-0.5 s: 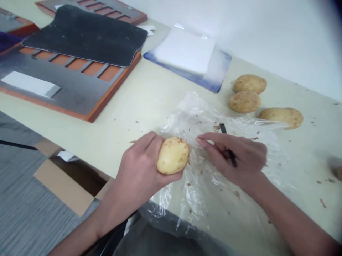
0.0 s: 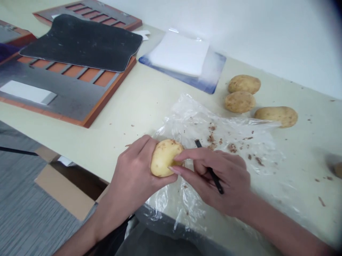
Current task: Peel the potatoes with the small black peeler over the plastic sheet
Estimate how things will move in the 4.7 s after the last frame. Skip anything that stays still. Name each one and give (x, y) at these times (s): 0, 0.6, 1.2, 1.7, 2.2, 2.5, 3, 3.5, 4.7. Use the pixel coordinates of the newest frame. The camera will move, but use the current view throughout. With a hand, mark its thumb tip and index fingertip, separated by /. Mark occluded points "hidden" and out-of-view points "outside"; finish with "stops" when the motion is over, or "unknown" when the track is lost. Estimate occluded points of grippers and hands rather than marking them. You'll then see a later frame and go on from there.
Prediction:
peeled yellow potato: (167, 158) (167, 158) (166, 158) (163, 154) (215, 165) (244, 149) (262, 159) (254, 156) (229, 81)
small black peeler: (209, 168) (223, 156) (226, 153) (258, 162) (280, 176) (298, 187) hidden (324, 208) outside
left hand: (171, 163)/(161, 156) (171, 162)/(162, 153) (173, 162)/(162, 154) (191, 168)/(180, 138) (240, 198)/(214, 141) (262, 181)/(227, 111) (207, 135)/(220, 114) (200, 128)/(214, 112) (237, 91)/(233, 79)
right hand: (178, 167)/(179, 162) (195, 149)/(195, 147) (203, 147)/(200, 144) (205, 161)/(202, 136) (224, 183)/(217, 177) (265, 157)/(229, 161) (270, 180)/(252, 165) (272, 172)/(240, 164) outside

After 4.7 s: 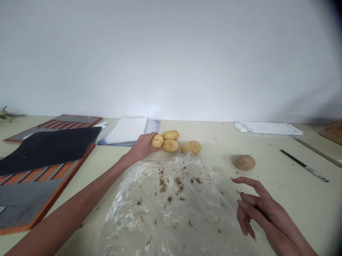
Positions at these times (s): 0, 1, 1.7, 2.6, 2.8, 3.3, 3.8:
unpeeled brown potato: (245, 162) (245, 162) (247, 161) (145, 205) (146, 204) (147, 210) (147, 217)
small black peeler: (255, 206) hidden (322, 209) (213, 195) (219, 205) (206, 227) (221, 222)
left hand: (162, 145)/(159, 138) (191, 148)/(190, 131) (258, 169)/(258, 160) (151, 217)/(154, 183) (153, 215)/(156, 182) (217, 226)/(209, 210) unknown

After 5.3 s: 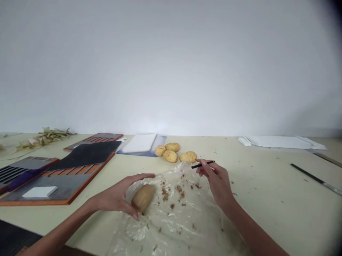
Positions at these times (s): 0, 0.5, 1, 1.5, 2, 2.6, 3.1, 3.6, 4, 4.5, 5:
unpeeled brown potato: (143, 198) (144, 200) (144, 177) (151, 183) (149, 174) (151, 188) (160, 159) (158, 183) (159, 182) (152, 172) (153, 169)
small black peeler: (203, 164) (220, 159) (224, 160) (219, 162) (220, 164) (216, 178) (222, 167) (192, 164) (190, 178) (194, 177) (198, 181)
left hand: (141, 220)/(153, 176) (148, 225)/(156, 181) (146, 195)/(159, 170) (155, 199)/(166, 174) (156, 189)/(160, 165) (156, 204)/(167, 174) (167, 162)/(171, 154) (166, 194)/(172, 173) (168, 195)/(169, 171) (159, 169)/(163, 166) (153, 162)/(162, 162)
right hand: (203, 160)/(199, 163) (218, 153)/(215, 155) (222, 156)/(220, 158) (218, 159)/(217, 161) (219, 160)/(218, 162) (215, 171)/(213, 175) (222, 162)/(219, 164) (192, 162)/(192, 165) (191, 175)/(190, 178) (196, 173)/(197, 180) (198, 178)/(200, 182)

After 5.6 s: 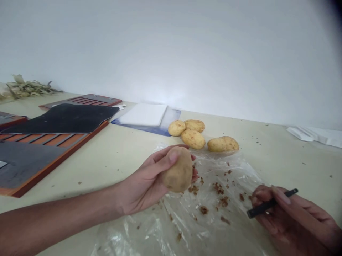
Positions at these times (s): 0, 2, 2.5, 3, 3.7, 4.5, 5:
unpeeled brown potato: (178, 169) (171, 165) (174, 170) (176, 174) (174, 175) (178, 181) (179, 182)
small black peeler: (273, 203) hidden hidden (273, 204) (255, 206) (225, 211) (213, 214)
left hand: (179, 151)/(189, 153) (173, 147)/(185, 149) (174, 147)/(191, 160) (190, 181)/(191, 165) (172, 146)/(195, 168) (179, 153)/(193, 178) (182, 156)/(192, 179)

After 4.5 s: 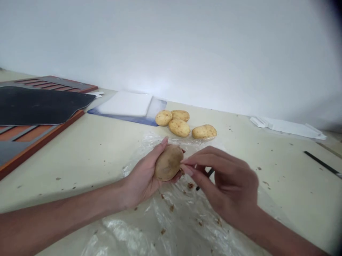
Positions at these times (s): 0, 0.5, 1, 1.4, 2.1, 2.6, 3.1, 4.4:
unpeeled brown potato: (169, 163) (169, 163) (170, 162) (172, 163) (170, 163) (168, 160) (165, 157) (174, 161)
small black peeler: (207, 176) (198, 182) (200, 180) (199, 182) (197, 186) (200, 183) (202, 181) (202, 181)
left hand: (168, 139)/(182, 159) (171, 142)/(181, 160) (170, 142)/(182, 157) (172, 143)/(184, 160) (173, 143)/(187, 160) (170, 140)/(181, 155) (165, 138)/(180, 148) (175, 145)/(190, 152)
right hand: (188, 167)/(186, 166) (179, 174)/(173, 172) (179, 177)/(173, 172) (178, 180)/(172, 179) (185, 170)/(184, 169) (197, 163)/(197, 163) (192, 163)/(189, 155) (192, 163)/(193, 143)

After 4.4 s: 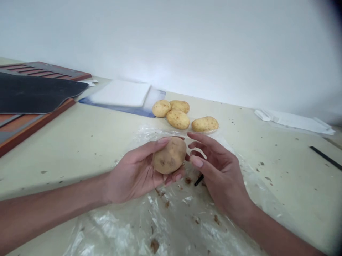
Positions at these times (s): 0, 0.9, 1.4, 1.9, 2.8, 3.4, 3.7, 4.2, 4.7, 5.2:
unpeeled brown potato: (169, 155) (171, 161) (169, 159) (168, 158) (167, 161) (165, 162) (165, 166) stops
left hand: (170, 138)/(188, 146) (177, 145)/(177, 157) (177, 142)/(175, 153) (172, 142)/(173, 154) (172, 150)/(178, 149) (170, 151)/(174, 153) stops
right hand: (190, 158)/(192, 136) (182, 173)/(181, 171) (185, 171)/(182, 173) (186, 168)/(183, 171) (183, 169)/(182, 175) (182, 174)/(180, 179) (180, 176)/(178, 181) (182, 175)/(180, 178) (184, 175)/(181, 179) (184, 179)/(181, 183)

